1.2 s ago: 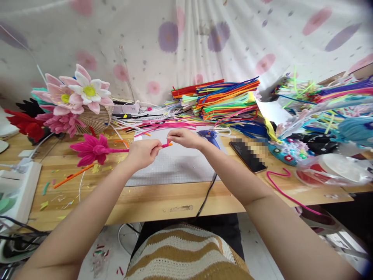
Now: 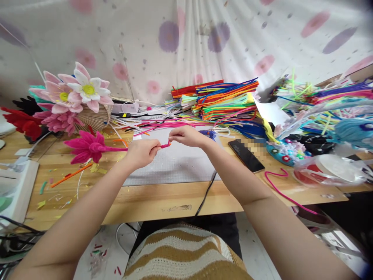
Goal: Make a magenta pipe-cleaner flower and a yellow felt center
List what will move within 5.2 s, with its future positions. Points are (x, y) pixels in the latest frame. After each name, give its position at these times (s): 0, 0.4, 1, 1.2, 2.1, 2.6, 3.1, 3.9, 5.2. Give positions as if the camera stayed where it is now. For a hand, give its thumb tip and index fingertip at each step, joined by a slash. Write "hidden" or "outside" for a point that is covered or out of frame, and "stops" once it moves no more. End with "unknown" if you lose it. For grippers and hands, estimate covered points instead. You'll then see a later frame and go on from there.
magenta pipe-cleaner flower with stem: (94, 148) (85, 159) (90, 156) (105, 147) (103, 154) (100, 155) (101, 154) (102, 153) (87, 170)
left hand: (158, 148)/(158, 151) (156, 144)/(155, 147) (157, 145)/(156, 148) (158, 147)/(158, 151) (165, 148)/(166, 149) (162, 146)/(162, 147) (162, 145)/(161, 147) (164, 147)/(164, 149) (162, 144)/(161, 152)
right hand: (170, 140)/(171, 143) (170, 144)/(170, 149) (171, 140)/(172, 145) (169, 138)/(170, 143) (170, 141)/(172, 145) (171, 146)/(171, 150) (171, 147)/(171, 152) (171, 141)/(172, 145) (166, 137)/(165, 141)

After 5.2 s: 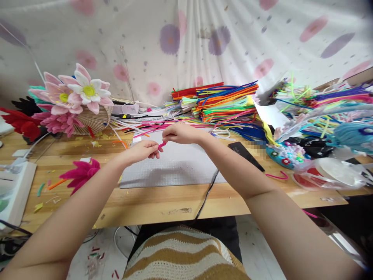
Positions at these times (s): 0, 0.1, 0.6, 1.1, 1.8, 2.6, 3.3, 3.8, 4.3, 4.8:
magenta pipe-cleaner flower with stem: (86, 173) (84, 177) (90, 178) (90, 169) (99, 171) (97, 180) (98, 179) (83, 179) (91, 155) (98, 176)
left hand: (163, 146)/(162, 154) (162, 146)/(161, 153) (161, 149)/(159, 157) (158, 147)/(157, 154) (162, 146)/(164, 148) (171, 150)/(166, 150) (164, 142)/(161, 146) (166, 145)/(164, 151) (164, 145)/(160, 149) (163, 144)/(161, 148)
right hand: (167, 139)/(166, 143) (166, 140)/(165, 145) (163, 147)/(165, 151) (160, 145)/(162, 149) (159, 157)/(160, 161) (168, 140)/(169, 142) (166, 140)/(167, 142) (163, 145)/(167, 145) (163, 140)/(169, 150) (165, 141)/(166, 149)

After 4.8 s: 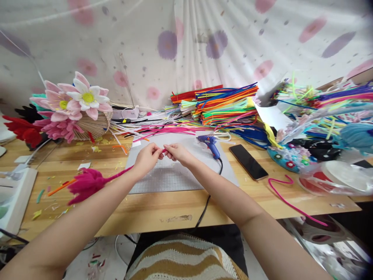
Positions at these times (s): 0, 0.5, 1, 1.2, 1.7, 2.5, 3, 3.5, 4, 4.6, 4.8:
magenta pipe-cleaner flower with stem: (96, 183) (93, 185) (94, 190) (94, 192) (103, 223) (139, 240) (144, 237) (175, 224) (179, 226) (178, 228) (180, 229)
left hand: (162, 149)/(160, 153) (163, 149)/(160, 152) (159, 149)/(158, 151) (159, 149)/(158, 151) (163, 153)/(164, 156) (172, 152)/(170, 157) (171, 150)/(171, 151) (169, 139)/(166, 146) (167, 139)/(162, 148) (171, 140)/(166, 149) (173, 140)/(168, 149)
right hand: (164, 145)/(165, 154) (167, 140)/(166, 155) (164, 144)/(166, 153) (164, 144)/(166, 153) (164, 146)/(168, 154) (166, 149)/(168, 150) (167, 144)/(166, 144) (162, 153)/(167, 155) (161, 157)/(166, 157) (168, 144)/(171, 149) (170, 144)/(173, 149)

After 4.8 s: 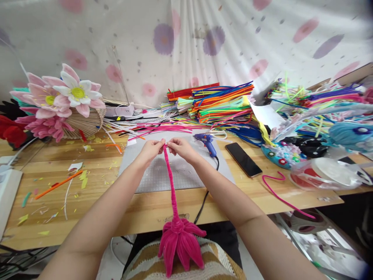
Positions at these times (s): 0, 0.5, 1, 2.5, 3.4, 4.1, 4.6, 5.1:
magenta pipe-cleaner flower with stem: (177, 229) (178, 233) (179, 236) (178, 236) (178, 237) (177, 236) (175, 235) (170, 233)
blue hot glue gun: (206, 141) (206, 141) (209, 137) (194, 140) (195, 139) (202, 140) (202, 141) (203, 143)
left hand: (169, 138)/(165, 148) (174, 142)/(172, 149) (174, 145)/(171, 152) (173, 146)/(170, 152) (173, 144)/(169, 152) (170, 145)/(167, 151) (169, 143)/(168, 148) (170, 138)/(168, 147)
right hand: (166, 143)/(169, 148) (207, 151)/(215, 153) (202, 141)/(203, 144) (190, 148)/(197, 151) (190, 148)/(197, 150) (198, 147)/(202, 151) (199, 145)/(207, 145) (162, 157)/(162, 161)

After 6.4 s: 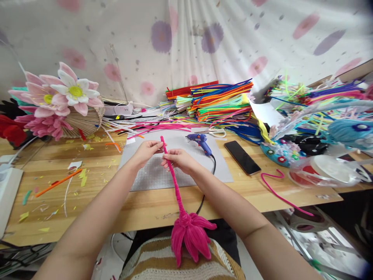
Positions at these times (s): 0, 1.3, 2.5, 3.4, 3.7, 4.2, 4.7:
magenta pipe-cleaner flower with stem: (186, 222) (186, 223) (193, 221) (196, 220) (198, 220) (202, 211) (188, 221)
left hand: (166, 144)/(166, 147) (166, 146)/(165, 148) (164, 146)/(165, 146) (164, 148)/(164, 147) (157, 149)/(155, 146) (160, 143)/(155, 143) (156, 144)/(150, 141)
right hand: (162, 156)/(164, 158) (163, 158)/(163, 159) (165, 154)/(165, 157) (165, 155)/(166, 158) (166, 155)/(166, 157) (168, 152)/(168, 153) (160, 158)/(160, 160)

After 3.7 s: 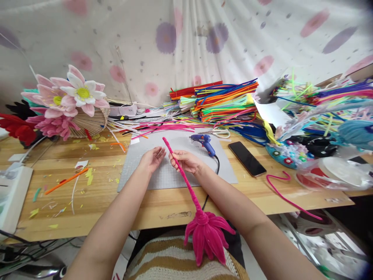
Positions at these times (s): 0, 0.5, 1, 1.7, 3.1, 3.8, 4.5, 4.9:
magenta pipe-cleaner flower with stem: (202, 221) (206, 212) (193, 222) (171, 228) (171, 228) (169, 226) (176, 220) (186, 205)
left hand: (161, 149)/(159, 147) (165, 144)/(159, 143) (160, 144)/(154, 142) (164, 146)/(159, 149) (159, 151)/(160, 153) (167, 149)/(166, 145) (149, 136)/(148, 145) (150, 136)/(149, 138)
right hand: (170, 155)/(170, 158) (172, 152)/(172, 154) (164, 158)/(164, 160) (156, 159)/(162, 161) (158, 161)/(163, 163) (159, 160)/(162, 162) (164, 155)/(165, 157) (167, 144)/(165, 146)

